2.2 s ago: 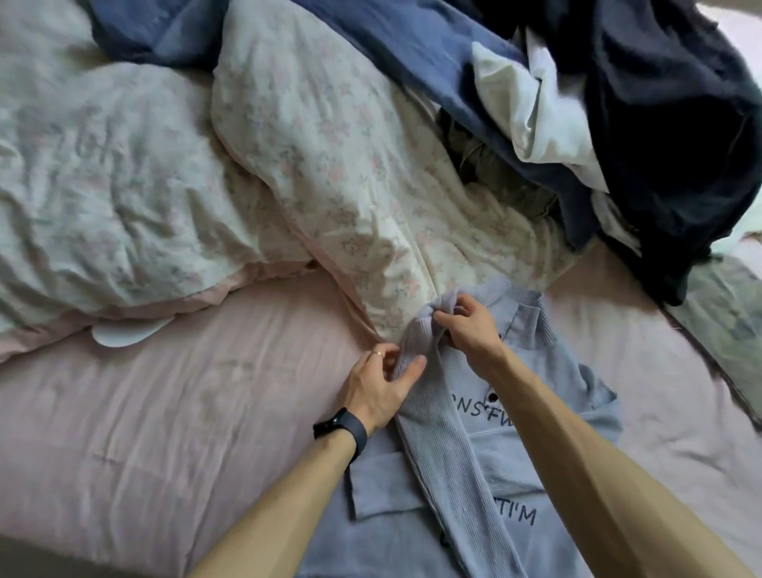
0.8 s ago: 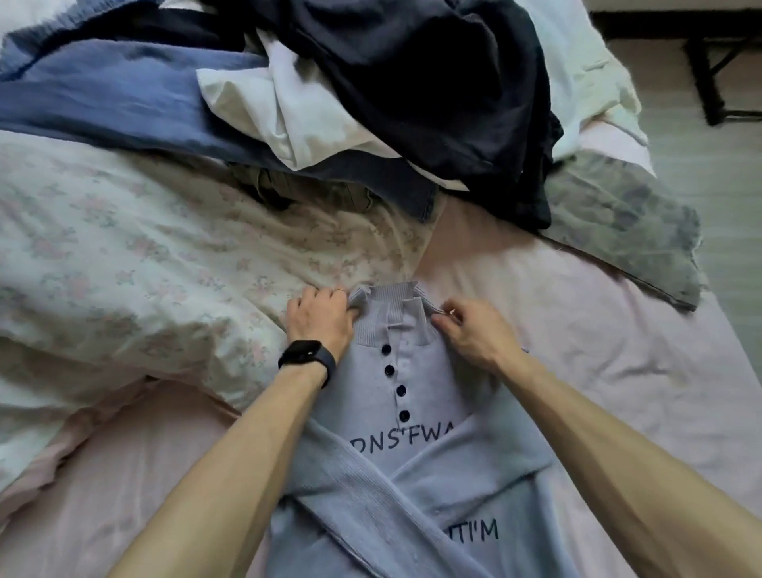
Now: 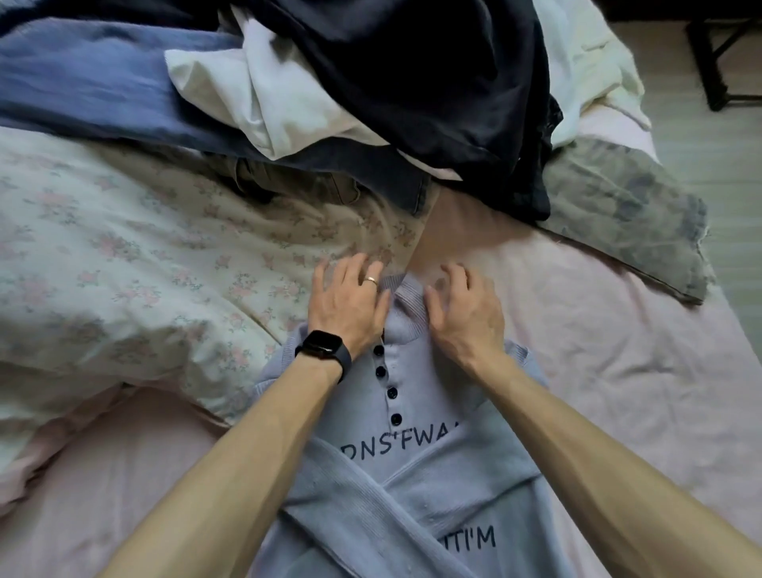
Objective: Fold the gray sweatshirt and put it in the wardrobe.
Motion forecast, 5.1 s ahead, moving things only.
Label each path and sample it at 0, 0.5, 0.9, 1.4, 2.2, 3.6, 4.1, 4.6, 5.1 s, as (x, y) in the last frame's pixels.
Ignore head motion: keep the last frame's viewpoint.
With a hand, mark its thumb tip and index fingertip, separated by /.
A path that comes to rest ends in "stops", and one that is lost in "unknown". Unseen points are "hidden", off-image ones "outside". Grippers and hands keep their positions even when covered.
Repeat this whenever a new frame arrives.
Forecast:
gray sweatshirt: (402, 471) (403, 475) (402, 501) (412, 512) (335, 576) outside (333, 486) (334, 473) (338, 471)
left hand: (385, 291)/(373, 269) (374, 356)/(377, 313) outside/(478, 523) outside outside (292, 489)/(288, 438) (319, 338)/(302, 329) (333, 306)/(322, 318) (340, 290)/(329, 298)
right hand: (430, 289)/(442, 275) (417, 346)/(421, 305) (521, 403)/(553, 368) (523, 387)/(533, 388) (250, 457)/(266, 425) (341, 550)/(341, 487) (363, 319)/(367, 330) (369, 304)/(366, 311) (362, 296)/(366, 311)

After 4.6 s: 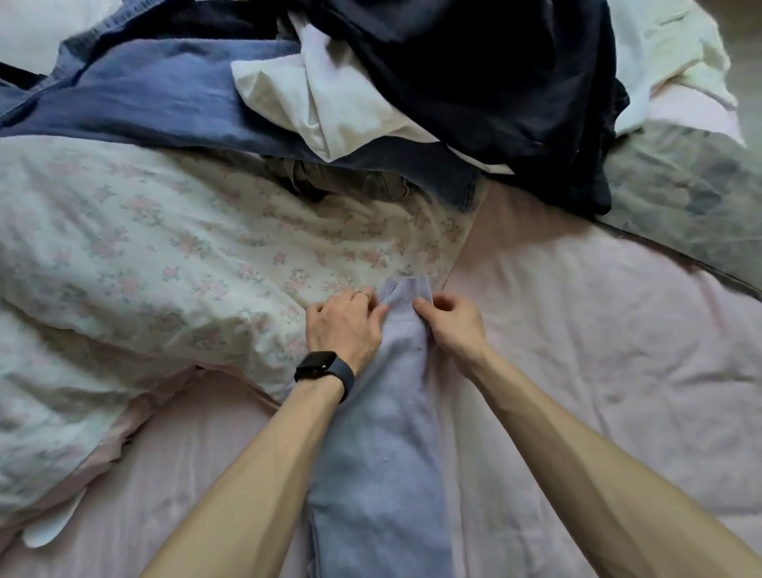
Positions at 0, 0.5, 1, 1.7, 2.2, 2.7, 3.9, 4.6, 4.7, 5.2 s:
gray sweatshirt: (381, 459) (385, 457) (381, 471) (378, 514) (368, 531) outside outside (377, 485) (376, 484) (368, 470)
left hand: (382, 301)/(371, 312) (388, 285)/(377, 293) (394, 365)/(399, 323) outside outside outside outside (285, 418)/(296, 396) (293, 411)/(301, 388) (363, 479)/(361, 429)
right hand: (416, 299)/(413, 306) (409, 291)/(413, 306) (412, 369)/(422, 327) outside outside outside outside (447, 390)/(448, 394) (440, 387)/(445, 386) (392, 477)/(385, 424)

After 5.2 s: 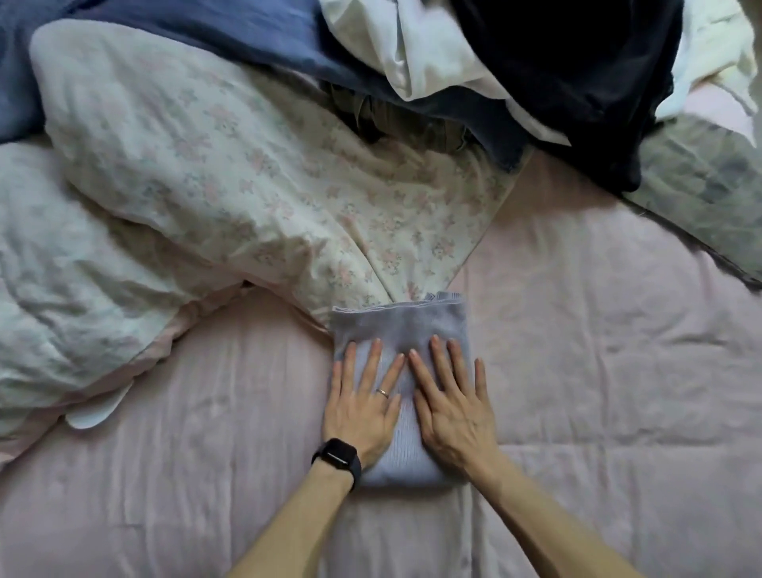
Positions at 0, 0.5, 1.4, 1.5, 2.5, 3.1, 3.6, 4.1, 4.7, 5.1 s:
gray sweatshirt: (401, 387) (402, 389) (399, 470) (401, 458) (403, 392) (406, 396) (408, 394) (235, 284) hidden hidden
left hand: (397, 393)/(396, 354) (392, 424)/(388, 379) (369, 539)/(385, 482) (366, 487)/(374, 448) (405, 402)/(404, 361) (404, 403)/(383, 354) (401, 401)/(395, 356) (228, 303)/(108, 107) unknown
right hand: (421, 395)/(419, 351) (420, 416)/(439, 367) (431, 561)/(412, 495) (442, 514)/(430, 466) (424, 394)/(434, 357) (413, 411)/(435, 366) (425, 419)/(428, 372) (295, 320)/(308, 191) unknown

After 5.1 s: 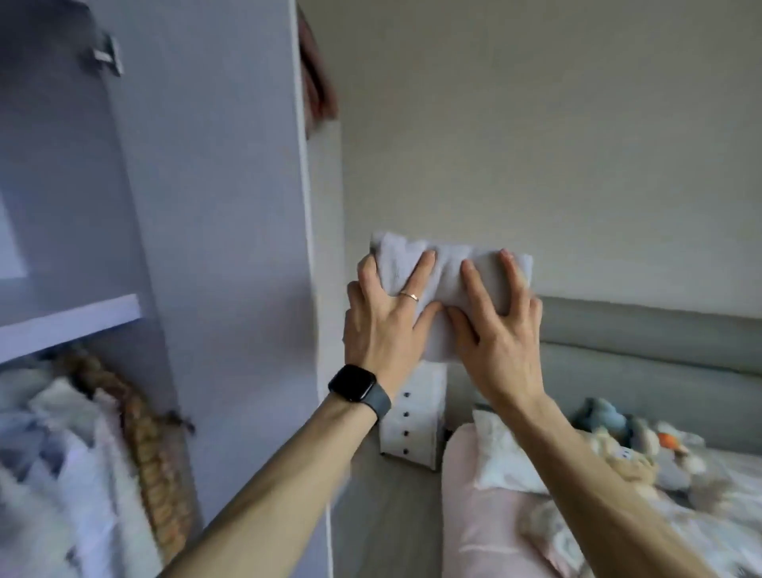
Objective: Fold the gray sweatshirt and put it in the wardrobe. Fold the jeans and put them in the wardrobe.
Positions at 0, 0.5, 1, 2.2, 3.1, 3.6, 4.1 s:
gray sweatshirt: (448, 294) (35, 269) outside outside outside outside outside
left hand: (435, 306)/(425, 252) (23, 283)/outside outside outside outside outside (63, 361)/(74, 337)
right hand: (455, 306)/(466, 270) (60, 284)/(67, 233) outside outside outside outside (108, 364)/(119, 347)

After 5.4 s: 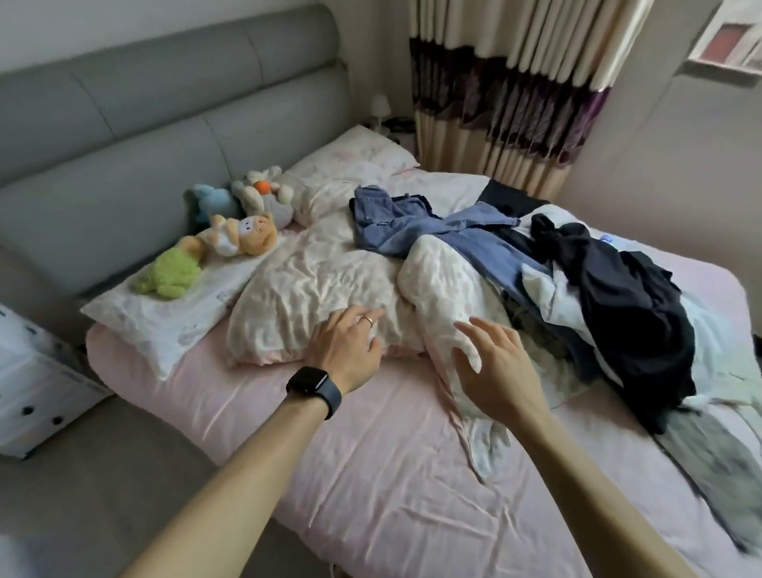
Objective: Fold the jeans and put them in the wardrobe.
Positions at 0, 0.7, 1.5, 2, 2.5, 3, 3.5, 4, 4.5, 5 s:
blue jeans: (446, 232) (446, 232) (436, 231) (461, 318) (500, 437) (516, 449) (523, 432) (562, 438) (595, 450) (636, 383)
left hand: (374, 335)/(382, 307) (346, 272)/(346, 263) (346, 234)/(339, 246) (398, 288)/(395, 281) (516, 392)/(520, 384) (560, 458)/(573, 436) (456, 452)/(449, 405) (478, 414)/(501, 381) (509, 425)/(532, 420) (689, 185)/(645, 163)
right hand: (457, 350)/(459, 325) (390, 270)/(394, 258) (422, 226)/(422, 232) (505, 376)/(500, 378) (555, 561)/(555, 567) (586, 421)/(576, 419) (615, 421)/(601, 434) (733, 441)/(723, 454) outside outside

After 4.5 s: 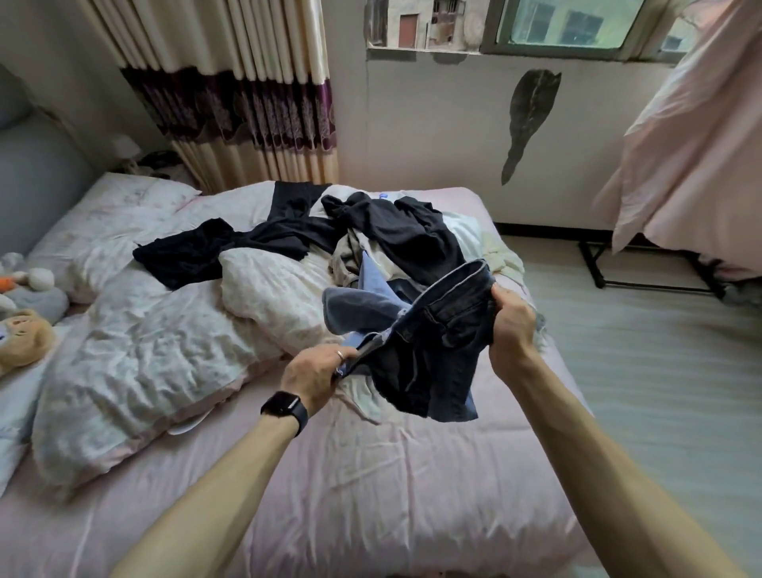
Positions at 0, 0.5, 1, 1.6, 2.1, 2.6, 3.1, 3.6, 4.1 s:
blue jeans: (423, 346) (417, 289) (464, 221) (476, 343) (505, 329) (526, 281) (481, 274) (488, 279) (479, 298)
left hand: (342, 362)/(356, 348) (300, 139)/(282, 132) outside outside outside/(382, 2) outside outside outside outside
right hand: (493, 286)/(473, 289) (509, 187)/(531, 174) outside outside outside outside outside outside outside

